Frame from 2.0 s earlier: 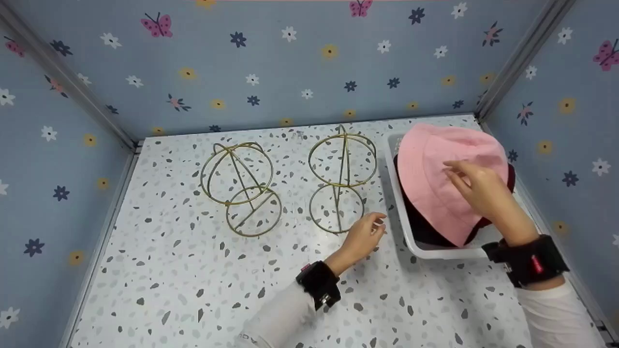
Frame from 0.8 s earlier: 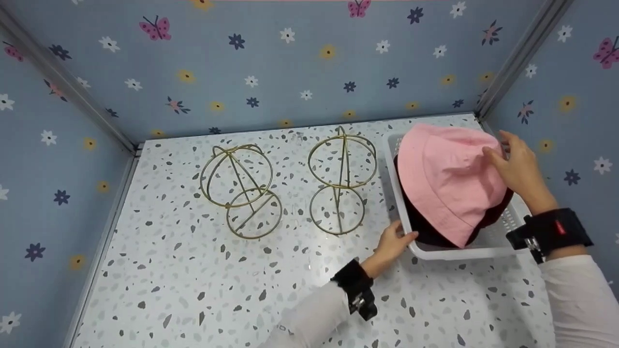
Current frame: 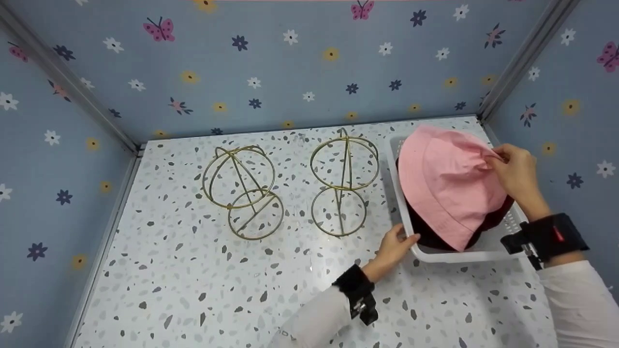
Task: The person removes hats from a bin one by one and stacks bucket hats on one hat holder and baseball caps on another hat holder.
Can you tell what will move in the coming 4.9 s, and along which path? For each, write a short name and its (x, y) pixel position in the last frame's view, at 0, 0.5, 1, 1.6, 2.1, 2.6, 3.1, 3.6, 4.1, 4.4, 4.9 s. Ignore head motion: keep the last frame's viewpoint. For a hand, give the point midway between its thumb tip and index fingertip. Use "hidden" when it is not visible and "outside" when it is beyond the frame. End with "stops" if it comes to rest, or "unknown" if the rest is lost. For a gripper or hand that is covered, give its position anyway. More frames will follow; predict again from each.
pink bucket hat: (452, 181) (449, 177) (451, 168) (451, 167) (443, 177) (420, 188) (401, 192) (387, 202) (374, 195) (361, 188) (348, 190)
left hand: (408, 226) (407, 225) (406, 226) (397, 223) (392, 210) (388, 215) (368, 217) (354, 216) (343, 207) (336, 200) (332, 200)
right hand: (479, 150) (475, 142) (479, 134) (492, 133) (491, 143) (480, 157) (458, 155) (433, 155) (425, 149) (414, 167) (359, 206)

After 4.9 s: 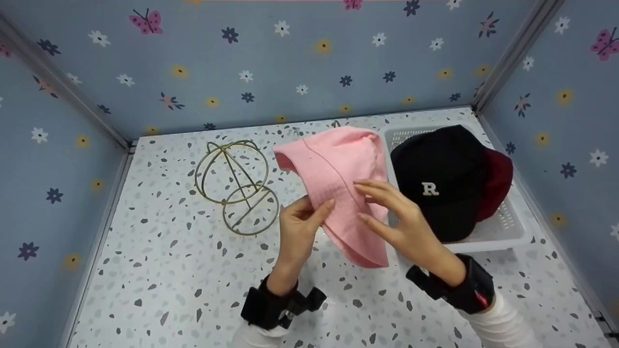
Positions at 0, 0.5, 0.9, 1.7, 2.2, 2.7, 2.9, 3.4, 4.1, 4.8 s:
pink bucket hat: (341, 183) (331, 183) (329, 183) (315, 189) (296, 192) (272, 171) (258, 158) (235, 125) (220, 112) (218, 142)
left hand: (325, 193) (326, 199) (323, 200) (304, 195) (268, 197) (231, 193) (217, 183) (193, 159) (164, 141) (164, 153)
right hand: (352, 198) (342, 203) (337, 204) (334, 192) (334, 183) (331, 166) (328, 155) (319, 126) (294, 112) (272, 131)

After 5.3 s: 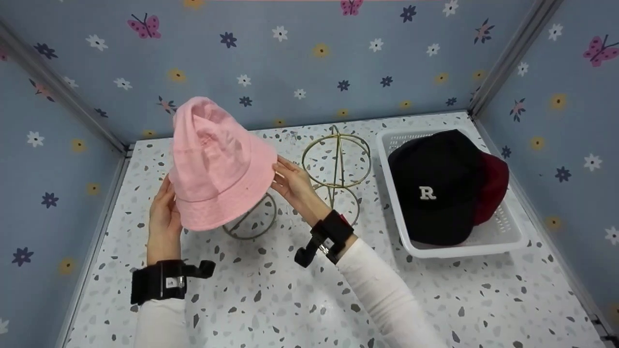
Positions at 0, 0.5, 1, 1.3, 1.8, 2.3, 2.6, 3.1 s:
pink bucket hat: (219, 165) (226, 176) (231, 181) (234, 187) (239, 193) stops
left hand: (168, 174) (178, 183) (181, 187) (181, 194) (190, 202) (189, 204) (191, 209) (193, 211)
right hand: (267, 155) (269, 166) (275, 173) (277, 178) (278, 184) (276, 187) (273, 197) (275, 197)

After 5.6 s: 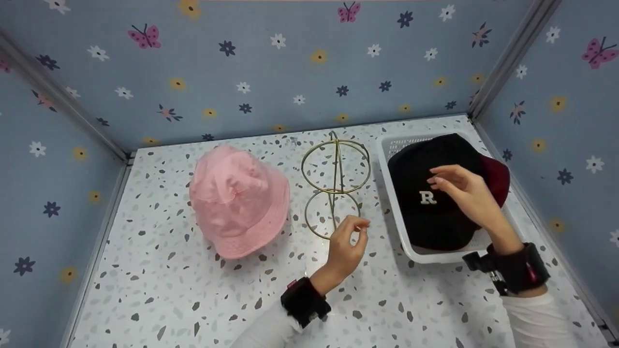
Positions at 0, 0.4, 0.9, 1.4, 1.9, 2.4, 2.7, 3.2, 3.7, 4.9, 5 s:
black baseball cap with letter R: (437, 190) (437, 190) (437, 190) (437, 190) (437, 190) (436, 192) (436, 193) (436, 190) (440, 182) (441, 169) (440, 169)
left hand: (361, 220) (374, 214) (385, 212) (397, 217) (396, 219) (397, 219) (397, 219) (395, 219) (396, 219) (373, 212) (371, 209)
right hand: (427, 173) (444, 162) (447, 157) (453, 149) (451, 150) (442, 166) (443, 165) (446, 162) (455, 154) (473, 144) (473, 144)

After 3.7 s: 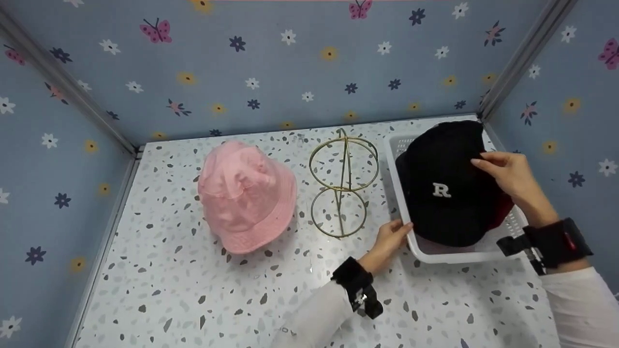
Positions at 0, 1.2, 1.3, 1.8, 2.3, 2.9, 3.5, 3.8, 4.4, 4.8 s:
black baseball cap with letter R: (450, 182) (451, 168) (450, 168) (439, 173) (430, 175) (418, 170) (393, 151) (381, 151) (363, 151) (362, 147)
left hand: (403, 218) (380, 210) (378, 208) (381, 207) (371, 208) (361, 201) (343, 192) (334, 193) (322, 195) (313, 182)
right hand: (466, 153) (485, 144) (486, 143) (477, 147) (473, 149) (485, 138) (440, 167) (423, 180) (395, 188) (394, 186)

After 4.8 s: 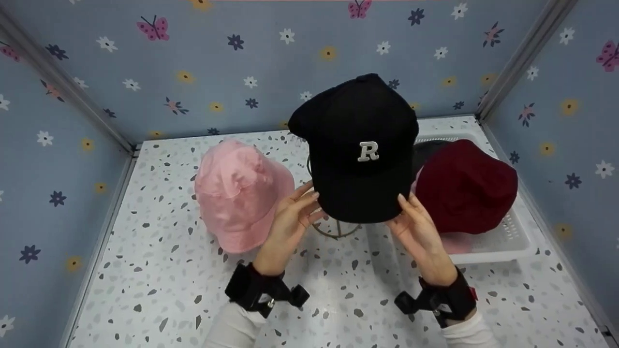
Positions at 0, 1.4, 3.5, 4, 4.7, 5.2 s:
black baseball cap with letter R: (360, 147) (350, 150) (343, 182) stops
left hand: (311, 182) (287, 119) (299, 166) (300, 173) (290, 189) (287, 176)
right hand: (392, 187) (383, 184) (372, 214) stops

